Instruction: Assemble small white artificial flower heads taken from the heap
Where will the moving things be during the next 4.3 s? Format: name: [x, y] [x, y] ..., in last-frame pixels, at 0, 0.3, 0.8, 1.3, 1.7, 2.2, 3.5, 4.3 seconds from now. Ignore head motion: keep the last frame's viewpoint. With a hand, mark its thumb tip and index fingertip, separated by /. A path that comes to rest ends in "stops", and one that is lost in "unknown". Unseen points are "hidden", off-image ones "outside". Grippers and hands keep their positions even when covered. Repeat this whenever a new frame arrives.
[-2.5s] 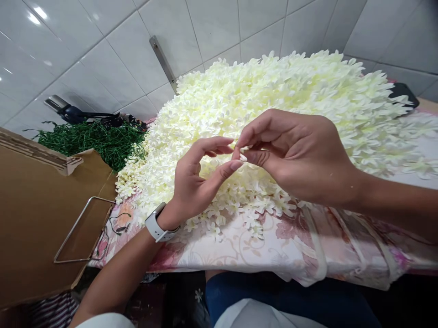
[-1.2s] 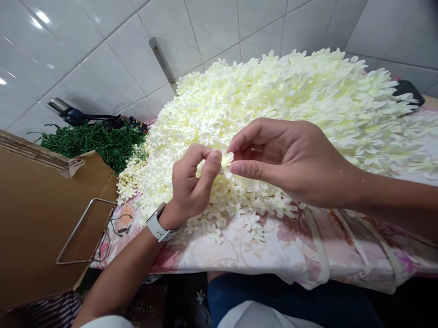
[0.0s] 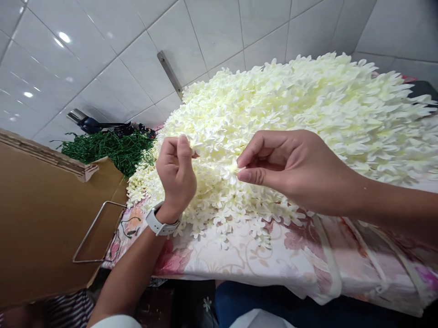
small white artificial flower head: [233, 170] [226, 162] [228, 170] [232, 169] [239, 153] [233, 160] [231, 163] [231, 168]
left hand: [187, 138]/[191, 154] [208, 148]/[210, 160] [218, 162]/[222, 174] [217, 155]/[220, 163] [207, 158]/[192, 128] [231, 168]/[233, 155] [223, 163]/[229, 165] [205, 148]/[208, 152]
right hand: [225, 183]/[244, 174] [229, 173]/[239, 166] [224, 182]/[232, 184] [226, 185]/[242, 178] [235, 151]/[234, 152] [229, 175]/[236, 161] [231, 174]/[239, 167] [228, 176]/[239, 174]

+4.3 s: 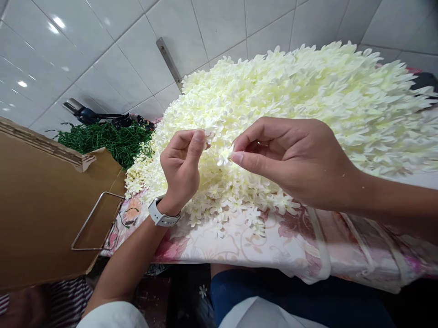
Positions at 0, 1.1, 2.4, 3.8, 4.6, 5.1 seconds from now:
small white artificial flower head: [228, 155] [228, 158] [231, 154] [224, 162] [238, 154] [228, 155]
left hand: [202, 135]/[205, 140] [201, 132]/[202, 136] [201, 135]/[204, 144] [216, 156]/[220, 149] [241, 168]/[233, 150] [228, 159]/[221, 158]
right hand: [225, 163]/[235, 161] [231, 160]/[237, 162] [236, 157]/[240, 158] [220, 172]/[230, 175] [229, 158]/[235, 153] [223, 165]/[231, 152]

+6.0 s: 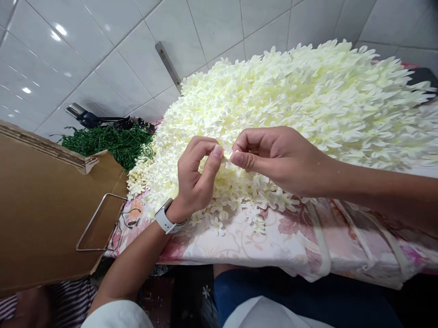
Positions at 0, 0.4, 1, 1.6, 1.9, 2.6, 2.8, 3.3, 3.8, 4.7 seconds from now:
small white artificial flower head: [227, 154] [228, 156] [236, 142] [217, 156] [221, 154] [247, 123] hidden hidden hidden hidden
left hand: [221, 152]/[222, 164] [222, 148]/[213, 168] [210, 142]/[216, 156] [210, 145]/[209, 156] [221, 150]/[208, 152] [186, 129]/[182, 130] [135, 110]/[136, 107] [159, 147]/[156, 143] [149, 146]/[145, 143] [140, 142]/[132, 138]
right hand: [220, 163]/[243, 168] [216, 166]/[234, 168] [223, 149]/[242, 152] [231, 151]/[233, 149] [220, 163]/[226, 156] [232, 136]/[254, 129] [242, 137]/[251, 119] [238, 162]/[237, 171] [243, 162]/[239, 176] [241, 169]/[239, 182]

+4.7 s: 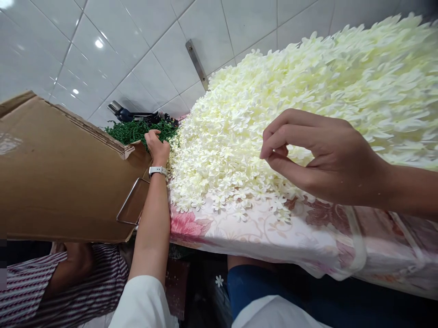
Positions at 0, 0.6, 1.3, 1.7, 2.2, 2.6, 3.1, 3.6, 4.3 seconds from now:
stack of white artificial flower heads: hidden hidden hidden [294, 209] [281, 202] [272, 223] [282, 231] [285, 233] [282, 222]
left hand: [167, 133]/[160, 130] [180, 139]/[176, 136] [246, 168]/[250, 173] [271, 206]/[292, 216] [263, 206]/[284, 204] [255, 220]/[274, 223] [269, 226]/[283, 241] [277, 234]/[289, 234] [263, 223]/[277, 229]
right hand: [272, 154]/[271, 163] [273, 152]/[273, 164] [286, 135]/[285, 146] [287, 135]/[286, 146] [282, 139]/[283, 149] [284, 138]/[283, 151] [280, 143]/[281, 155] [281, 145]/[281, 158] [275, 157]/[277, 166]

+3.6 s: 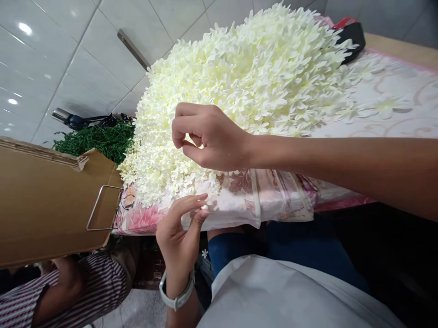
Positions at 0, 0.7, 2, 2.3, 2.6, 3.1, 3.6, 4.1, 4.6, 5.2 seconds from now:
stack of white artificial flower heads: [207, 204] [214, 196] [172, 132] [172, 132] [175, 138] [171, 138] [171, 137] [168, 132] [162, 139] [166, 137]
single white artificial flower: hidden hidden hidden hidden hidden hidden hidden [169, 130] [176, 132] [178, 111]
left hand: [204, 206]/[207, 204] [201, 200]/[208, 203] [166, 133]/[177, 132] [161, 126]/[170, 131] [167, 126]/[174, 134] [164, 126]/[171, 135] [166, 127]/[171, 134] [162, 121]/[164, 131] [156, 126]/[159, 133] [163, 126]/[162, 133]
right hand: [190, 138]/[186, 149] [193, 147]/[189, 155] [173, 125]/[177, 137] [175, 126]/[175, 131] [176, 130]/[175, 135] [166, 122]/[170, 126] [167, 133]/[165, 123] [172, 136]/[174, 125] [173, 146]/[179, 121] [170, 121]/[185, 108]

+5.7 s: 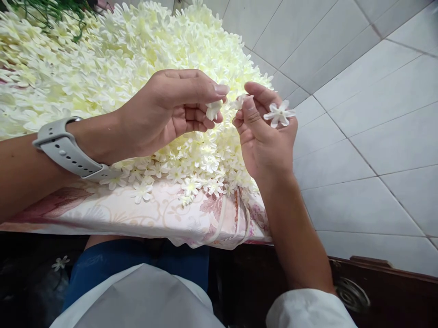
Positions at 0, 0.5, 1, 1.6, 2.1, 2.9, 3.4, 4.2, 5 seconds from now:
stack of white artificial flower heads: [214, 109] [218, 109] [227, 119] [224, 123] [220, 120] [224, 116] [224, 121] [230, 114] [224, 114]
left hand: [225, 91]/[219, 104] [232, 85]/[224, 105] [243, 107]/[227, 113] [240, 114]/[227, 118] [228, 113]/[221, 124] [240, 103]/[217, 123] [246, 102]/[222, 128] [248, 107]/[227, 124] [244, 105]/[221, 118]
right hand: [241, 101]/[247, 91] [232, 110]/[247, 85] [225, 125]/[234, 124] [253, 97]/[247, 106] [231, 114]/[230, 120] [252, 94]/[241, 109] [238, 108]/[233, 124] [240, 105]/[236, 119] [271, 78]/[264, 119]

